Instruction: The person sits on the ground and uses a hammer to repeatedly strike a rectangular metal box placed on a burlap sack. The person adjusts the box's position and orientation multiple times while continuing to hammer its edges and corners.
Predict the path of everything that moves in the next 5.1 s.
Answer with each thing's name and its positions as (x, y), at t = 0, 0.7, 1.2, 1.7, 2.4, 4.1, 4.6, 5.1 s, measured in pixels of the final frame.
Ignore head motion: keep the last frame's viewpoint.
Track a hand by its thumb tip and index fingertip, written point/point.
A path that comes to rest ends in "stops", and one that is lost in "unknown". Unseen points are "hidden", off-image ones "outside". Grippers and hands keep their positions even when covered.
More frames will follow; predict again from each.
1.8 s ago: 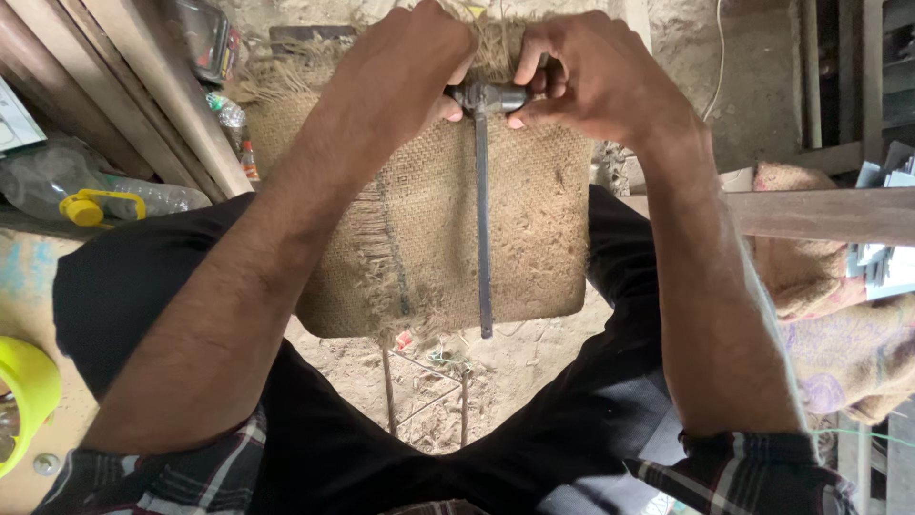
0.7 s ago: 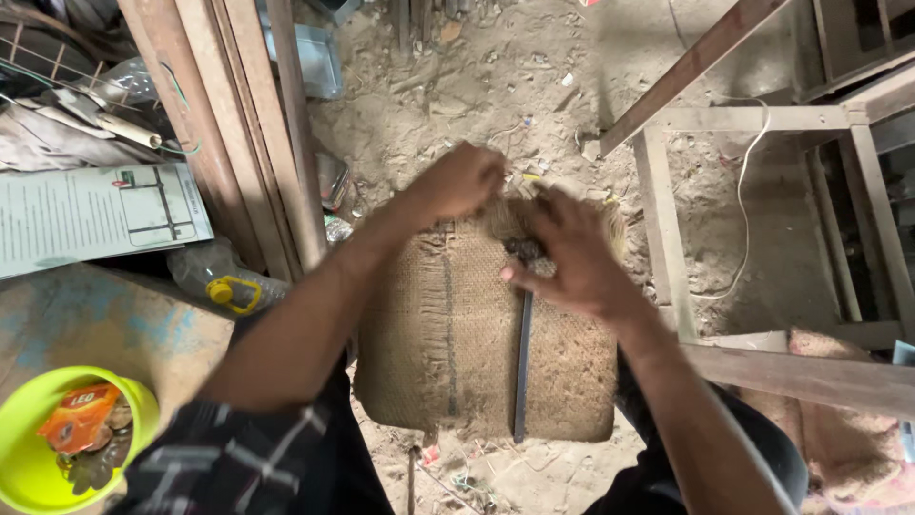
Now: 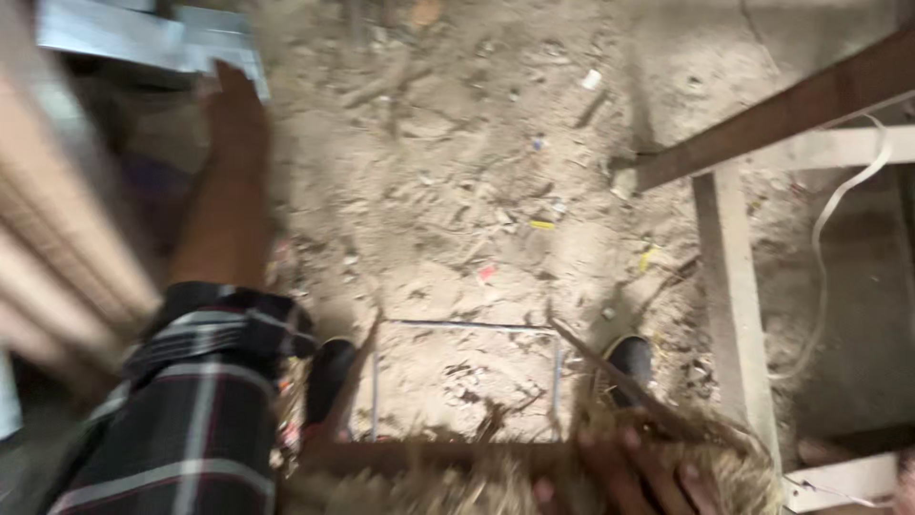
rectangular sheet-metal box: (219, 46) (346, 141) (439, 237) outside (561, 504) (516, 438) stops
left hand: (288, 112)/(284, 87) (330, 92)/(338, 86) (378, 231)/(393, 234) outside (559, 514)/(537, 437) unknown
right hand: (574, 476)/(548, 447) outside/(585, 514) outside/(587, 482) outside/(696, 512) outside outside/(639, 495) outside/(642, 508) outside/(624, 496)

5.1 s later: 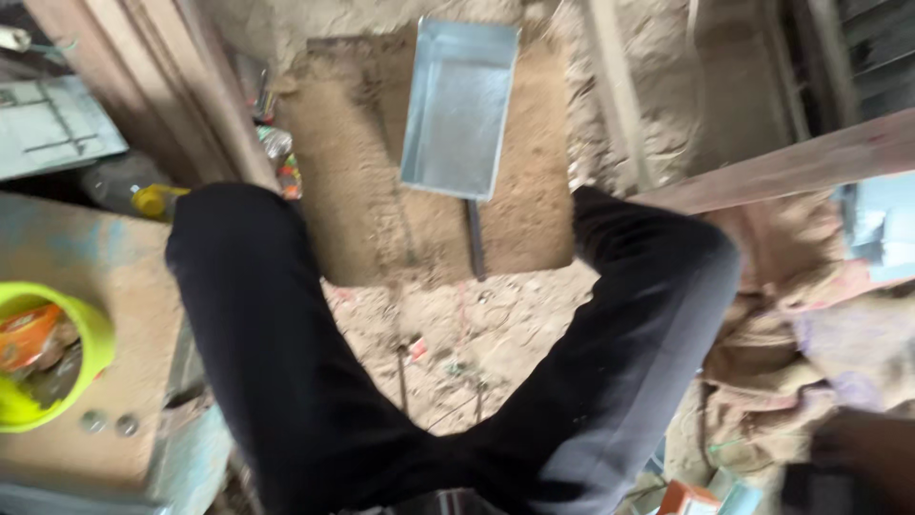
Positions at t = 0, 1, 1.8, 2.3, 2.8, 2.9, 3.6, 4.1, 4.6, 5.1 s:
ball-peen hammer: (472, 217) (524, 148) (584, 72) (580, 87) (567, 88) (660, 53) (816, 30) (747, 81) (696, 52) (553, 110)
rectangular sheet-metal box: (459, 110) (406, 63) (418, 88) (422, 82) (415, 86) (412, 90) (418, 95) (414, 83) stops
left hand: (359, 22)/(326, 6) (389, 46)/outside (431, 83)/(428, 26) (437, 72)/(431, 29) (431, 94)/(427, 37) (427, 81)/(428, 29) (423, 78)/(423, 35) (428, 66)/(426, 36) (426, 59)/(422, 33) (424, 56)/(420, 32)
right hand: (554, 154)/(544, 150) (517, 153)/(530, 162) (602, 94)/(588, 97) (576, 125)/(581, 106) (561, 117)/(556, 119) (650, 108)/(640, 111) (718, 74)/(680, 67) (666, 139)/(643, 125) (601, 95)/(591, 118) (530, 135)/(531, 152)

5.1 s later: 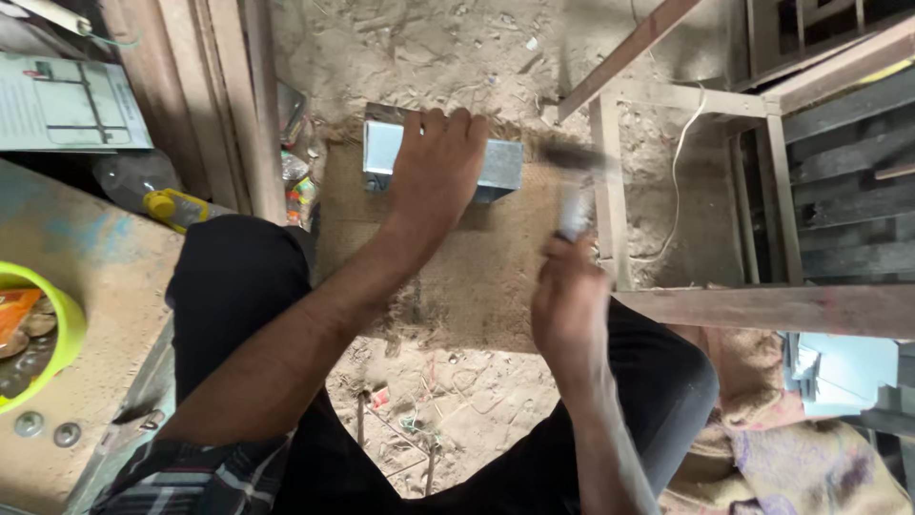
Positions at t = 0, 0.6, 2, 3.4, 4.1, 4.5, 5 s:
ball-peen hammer: (573, 222) (679, 236) (734, 201) (627, 240) (560, 258) (615, 253) (650, 271)
rectangular sheet-metal box: (443, 162) (447, 191) (520, 132) (519, 164) (453, 261) (474, 244) (458, 232)
left hand: (464, 146)/(467, 127) (483, 212)/(477, 179) (535, 184)/(482, 81) (538, 185)/(495, 71) (444, 198)/(472, 243) (486, 222)/(467, 192) (481, 216)/(446, 162)
right hand: (556, 241)/(550, 252) (665, 253)/(633, 258) (704, 267)/(722, 220) (615, 258)/(637, 218) (576, 265)/(552, 236) (611, 267)/(626, 234) (622, 270)/(659, 249)

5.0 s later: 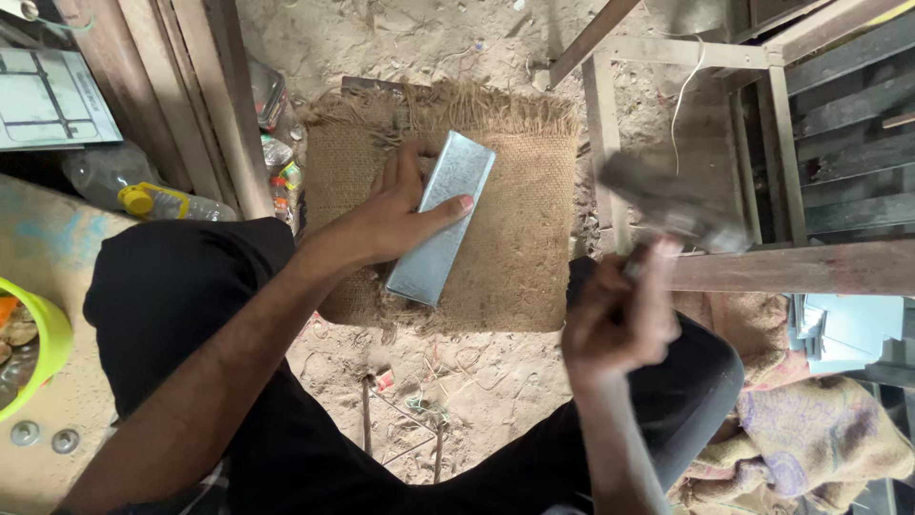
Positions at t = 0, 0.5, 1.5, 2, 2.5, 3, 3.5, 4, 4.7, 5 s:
ball-peen hammer: (643, 255) (625, 223) (723, 354) (503, 266) (633, 313) (624, 246) (479, 259) (633, 234) (498, 300) (637, 284)
rectangular sheet-metal box: (440, 217) (446, 220) (419, 174) (413, 159) (408, 170) (409, 161) (397, 174) (447, 149) stops
left hand: (463, 200)/(425, 143) (473, 210)/(437, 144) (457, 136)/(462, 130) (467, 129)/(473, 124) (436, 116)/(443, 111) (437, 112)/(443, 109) (461, 139)/(465, 139) (457, 117)/(474, 95) (452, 139)/(471, 101) (451, 133)/(465, 107)
right hand: (614, 254)/(652, 232) (623, 242)/(651, 202) (671, 334)/(754, 345) (534, 296)/(512, 249) (609, 301)/(638, 295) (629, 284)/(642, 246) (496, 290)/(479, 245) (620, 265)/(649, 224) (519, 333)/(506, 284) (621, 317)/(649, 285)

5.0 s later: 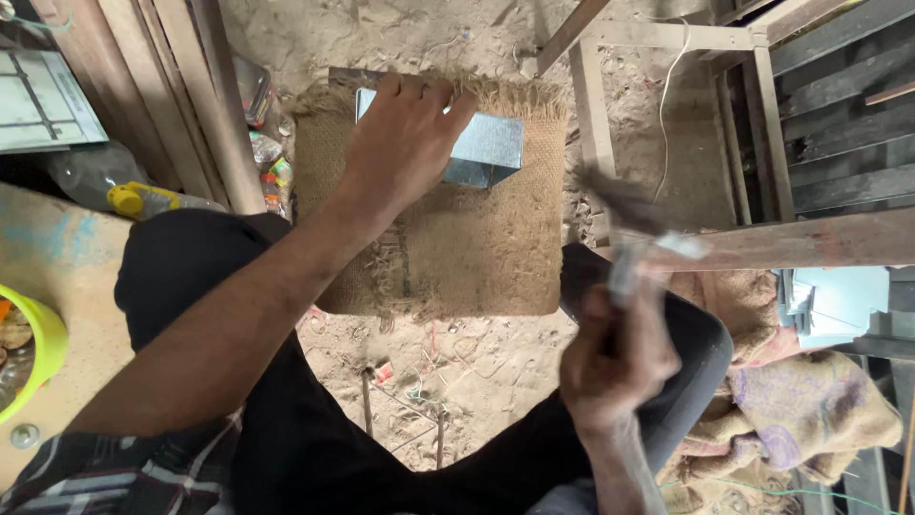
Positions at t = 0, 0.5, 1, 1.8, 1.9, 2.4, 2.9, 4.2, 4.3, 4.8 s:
ball-peen hammer: (625, 269) (558, 283) (671, 281) (638, 299) (604, 281) (578, 311) (536, 295) (762, 184) (710, 181) (635, 208)
rectangular sheet-metal box: (442, 140) (438, 136) (462, 163) (478, 190) (491, 188) (493, 186) (496, 185) (509, 224) (515, 228) (518, 135)
left hand: (438, 122)/(452, 94) (430, 135)/(448, 84) (480, 144)/(484, 110) (481, 154)/(485, 133) (499, 173)/(502, 124) (506, 175)/(513, 116) (508, 176)/(511, 117) (531, 236)/(521, 168) (537, 245)/(516, 180) (515, 202)/(480, 51)
right hand: (610, 302)/(637, 269) (557, 309)/(576, 267) (656, 299)/(650, 289) (603, 320)/(590, 322) (579, 311)/(567, 316) (550, 312)/(548, 311) (528, 322)/(531, 317) (739, 192)/(705, 209) (700, 182)/(667, 203) (634, 211)/(607, 217)

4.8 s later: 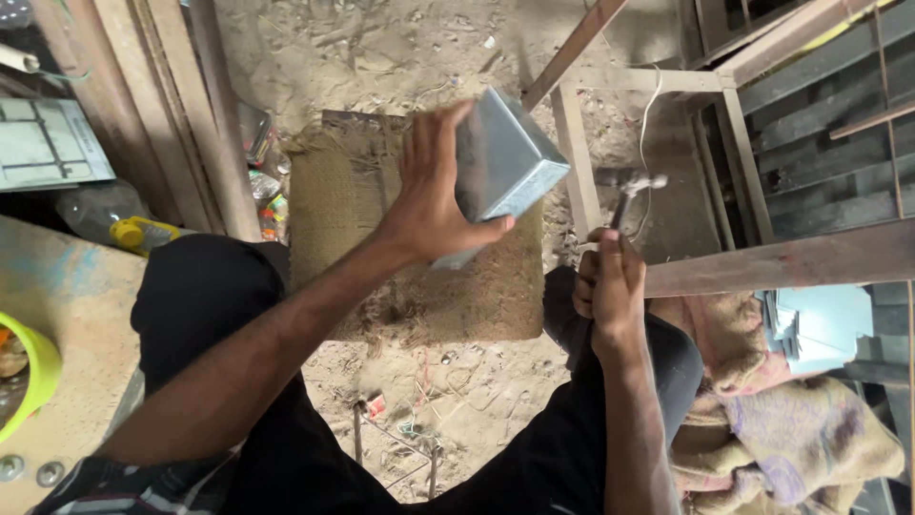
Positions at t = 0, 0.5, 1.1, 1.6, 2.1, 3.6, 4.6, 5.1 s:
ball-peen hammer: (615, 229) (545, 246) (549, 253) (551, 252) (524, 270) stops
rectangular sheet-metal box: (503, 169) (475, 110) (481, 116) stops
left hand: (504, 229)/(465, 98) (505, 177)/(418, 72) (502, 173)/(428, 75) (504, 176)/(433, 76) stops
right hand: (614, 232)/(590, 239) (548, 257)/(538, 265) (525, 272)/(544, 273) (531, 271)/(546, 274) (510, 268)/(537, 232) (513, 282)/(537, 236) stops

